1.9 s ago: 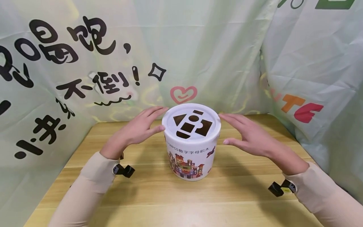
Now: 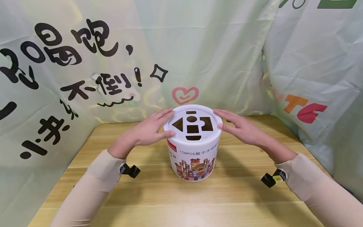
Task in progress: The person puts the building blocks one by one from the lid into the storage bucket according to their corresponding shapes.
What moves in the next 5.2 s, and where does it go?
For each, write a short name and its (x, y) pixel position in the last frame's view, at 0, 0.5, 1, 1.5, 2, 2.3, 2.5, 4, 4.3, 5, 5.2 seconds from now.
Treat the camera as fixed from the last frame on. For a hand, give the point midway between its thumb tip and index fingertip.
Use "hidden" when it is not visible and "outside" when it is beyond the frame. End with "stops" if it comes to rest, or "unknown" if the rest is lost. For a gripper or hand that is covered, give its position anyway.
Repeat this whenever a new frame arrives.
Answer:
yellow arch block: (260, 144) (260, 144) (260, 144) (260, 144) (257, 142) (257, 139) (255, 135) (209, 121) (203, 122) hidden hidden
right hand: (219, 118) (231, 118) (251, 129) (260, 140) (261, 145) (259, 140) (258, 136) (209, 119) (203, 121) (205, 122) (211, 119)

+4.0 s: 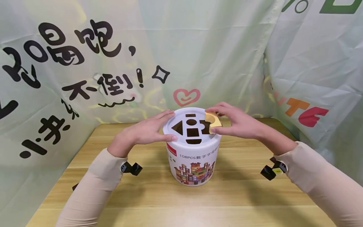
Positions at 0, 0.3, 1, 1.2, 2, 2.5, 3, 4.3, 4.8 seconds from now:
red cylinder block: (278, 152) (278, 152) (278, 152) (278, 152) (278, 152) (278, 152) (278, 151) (270, 137) (257, 126)
right hand: (211, 121) (205, 122) (207, 124) (213, 120) (254, 132) (274, 143) (282, 147) (273, 137) (259, 125)

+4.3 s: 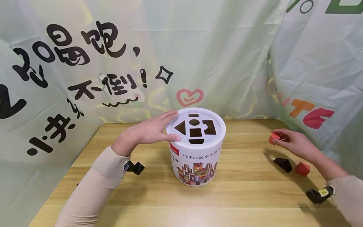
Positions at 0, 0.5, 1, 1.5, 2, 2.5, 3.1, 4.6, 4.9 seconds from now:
red cylinder block: (274, 139) (261, 127) (242, 117) (221, 111) (205, 111) (197, 114) (194, 119) hidden hidden
right hand: (277, 138) (262, 126) (243, 117) (223, 110) (206, 111) (198, 113) (195, 120) (230, 120) (239, 126)

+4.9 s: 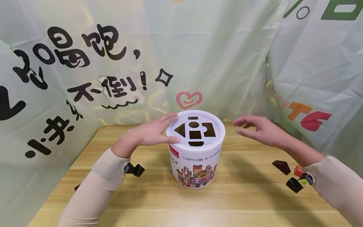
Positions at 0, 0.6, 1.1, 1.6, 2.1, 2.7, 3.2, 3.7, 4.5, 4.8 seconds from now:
red cube block: (299, 171) (299, 171) (299, 171) (299, 171) (299, 171) (301, 171) (295, 157) (277, 145) (249, 130) (237, 127)
right hand: (238, 128) (261, 137) (281, 149) (299, 161) (302, 171) (305, 169) (297, 155) (282, 143) (252, 128) (239, 126)

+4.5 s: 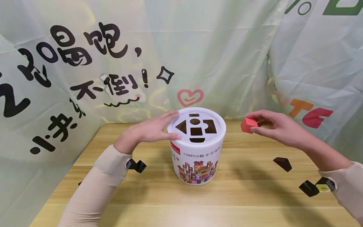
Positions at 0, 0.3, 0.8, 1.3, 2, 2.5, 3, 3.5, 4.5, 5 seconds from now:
red cube block: (249, 125) (237, 123) (218, 123) (202, 125) (196, 129) hidden hidden hidden hidden hidden
right hand: (252, 125) (240, 122) (220, 123) (204, 124) (198, 130) (200, 131) (214, 124) (241, 126) (277, 148) (283, 157)

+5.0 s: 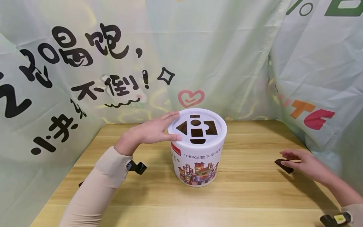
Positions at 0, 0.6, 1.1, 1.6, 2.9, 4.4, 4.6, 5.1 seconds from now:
dark brown triangular block: (284, 166) (286, 165) (284, 164) (284, 158) (261, 130) (188, 119) (185, 120) (181, 125)
right hand: (285, 158) (291, 162) (287, 162) (287, 157) (263, 127) (190, 119) (186, 121) (180, 125)

